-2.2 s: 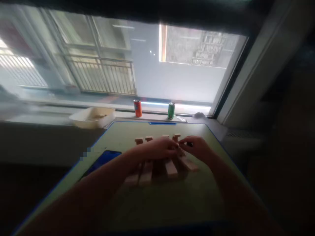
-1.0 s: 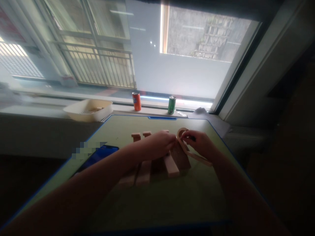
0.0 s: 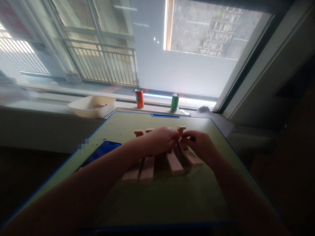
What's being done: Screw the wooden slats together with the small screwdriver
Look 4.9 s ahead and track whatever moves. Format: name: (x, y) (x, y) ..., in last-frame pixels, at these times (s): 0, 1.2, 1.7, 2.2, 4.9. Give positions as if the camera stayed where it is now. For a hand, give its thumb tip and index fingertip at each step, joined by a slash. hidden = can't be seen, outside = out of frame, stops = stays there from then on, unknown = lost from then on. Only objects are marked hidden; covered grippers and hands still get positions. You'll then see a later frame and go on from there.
small black-handled screwdriver: (191, 138) (203, 135) (178, 124) (179, 125) (179, 128)
right hand: (184, 139)/(181, 137) (200, 113)/(206, 126) (173, 102)/(183, 115) (174, 106)/(186, 120) (175, 106)/(186, 118)

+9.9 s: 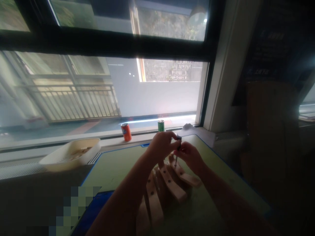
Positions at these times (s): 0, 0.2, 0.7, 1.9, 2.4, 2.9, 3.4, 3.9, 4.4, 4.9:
left hand: (181, 142)/(178, 141) (179, 142)/(179, 142) (183, 145)/(181, 145) (180, 144)/(180, 146) (180, 143)/(180, 147) (181, 143)/(179, 145) (184, 145)/(180, 146) (182, 144)/(178, 144) (182, 145)/(183, 147) (181, 140)/(177, 147)
right hand: (177, 152)/(179, 150) (180, 148)/(177, 144) (179, 151)/(178, 146) (178, 151)/(175, 147) (180, 149)/(175, 146) (177, 152)/(179, 149) (176, 153)/(179, 151) (175, 154)/(178, 152) (177, 152)/(175, 152) (174, 150)/(172, 152)

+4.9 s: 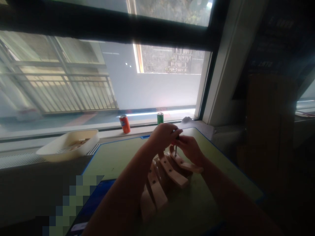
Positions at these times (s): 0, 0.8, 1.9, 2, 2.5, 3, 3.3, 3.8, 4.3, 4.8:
left hand: (182, 131)/(177, 138) (184, 132)/(180, 138) (182, 132)/(179, 136) (181, 132)/(178, 136) (182, 132)/(178, 139) (182, 133)/(176, 136) (183, 132)/(175, 132) (184, 131)/(175, 137) (184, 133)/(176, 136) (165, 126)/(169, 127)
right hand: (175, 141)/(173, 143) (176, 140)/(179, 140) (177, 140)/(175, 143) (178, 140)/(174, 139) (176, 144)/(177, 142) stops

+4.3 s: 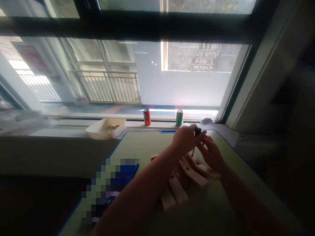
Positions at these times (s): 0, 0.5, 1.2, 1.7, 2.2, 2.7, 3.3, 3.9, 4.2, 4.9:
left hand: (206, 133)/(196, 135) (186, 123)/(190, 125) (186, 120)/(190, 119) (206, 131)/(204, 130) (203, 129)/(198, 130) (205, 131)/(200, 131) (204, 131)/(200, 136) (199, 129)/(195, 136) (204, 131)/(196, 137) (205, 132)/(198, 133)

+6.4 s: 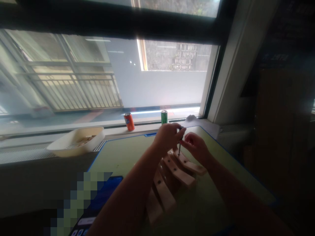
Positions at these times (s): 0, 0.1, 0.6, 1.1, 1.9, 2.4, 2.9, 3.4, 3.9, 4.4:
left hand: (186, 129)/(183, 132) (187, 131)/(186, 135) (188, 131)/(183, 137) (188, 130)/(184, 133) (188, 129)/(185, 134) (188, 130)/(184, 136) (187, 131)/(188, 125) (190, 132)/(188, 134) (188, 130)/(183, 129) (185, 128)/(180, 135)
right hand: (181, 143)/(185, 143) (183, 140)/(183, 138) (180, 141)/(182, 141) (178, 145)/(178, 143) (183, 139)/(180, 136) (181, 143)/(185, 144) (185, 138)/(180, 137) (183, 140)/(181, 137) (180, 141)/(184, 140) (182, 140)/(179, 136)

